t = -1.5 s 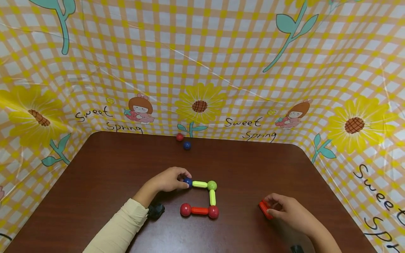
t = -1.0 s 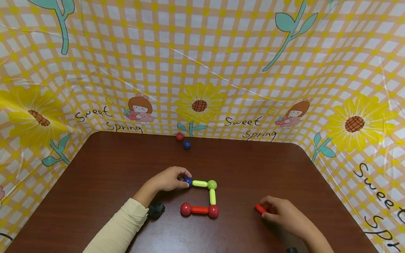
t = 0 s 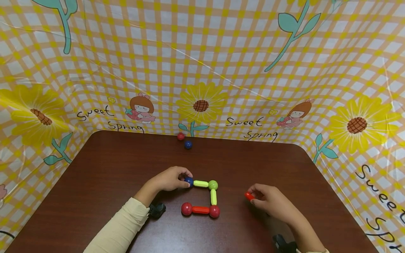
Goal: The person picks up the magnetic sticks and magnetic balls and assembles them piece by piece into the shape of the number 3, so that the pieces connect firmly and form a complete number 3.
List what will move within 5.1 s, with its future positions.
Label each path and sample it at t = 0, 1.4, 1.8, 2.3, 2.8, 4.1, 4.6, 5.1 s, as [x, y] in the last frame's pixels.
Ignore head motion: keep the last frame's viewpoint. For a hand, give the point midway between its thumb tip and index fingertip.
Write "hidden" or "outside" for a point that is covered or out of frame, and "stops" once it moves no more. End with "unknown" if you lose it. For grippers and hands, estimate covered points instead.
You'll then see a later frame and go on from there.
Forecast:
red magnetic stick: [251, 197] [214, 172] stops
left hand: [202, 181] [202, 181] [202, 181] [202, 181] [201, 182] [202, 149] [202, 144] [209, 150]
right hand: [258, 196] [225, 169] [223, 170] stops

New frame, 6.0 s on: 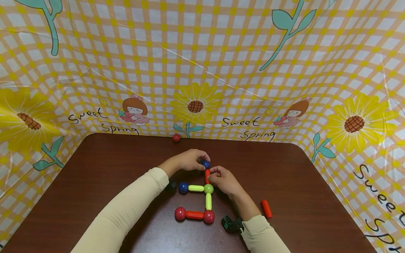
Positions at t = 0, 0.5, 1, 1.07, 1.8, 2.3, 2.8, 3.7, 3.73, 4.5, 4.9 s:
red magnetic stick: [266, 209] [266, 209] [266, 209] [266, 209] [266, 209] [266, 209] [266, 209] [264, 207] [264, 207] [235, 181] [221, 172]
left hand: [218, 165] [209, 172] [201, 188] stops
right hand: [219, 174] [219, 175] [219, 174] [220, 174] [223, 173] [245, 172] [270, 188] [274, 205] [274, 204] [246, 181] [232, 173]

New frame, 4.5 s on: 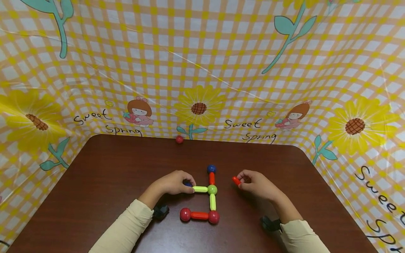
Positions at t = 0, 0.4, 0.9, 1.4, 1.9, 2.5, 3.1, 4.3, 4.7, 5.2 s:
red magnetic stick: [238, 182] [224, 173] [210, 161] [202, 163] [201, 166] stops
red magnetic ball: [179, 140] [179, 140] [179, 140] [179, 140] [179, 140] [179, 140] [179, 140] [182, 143] [182, 144] [183, 152]
left hand: [205, 189] [205, 189] [205, 189] [205, 189] [205, 189] [205, 187] [201, 172] [195, 146] [196, 144] [197, 152]
right hand: [249, 182] [234, 174] [220, 161] [213, 163] [211, 166] stops

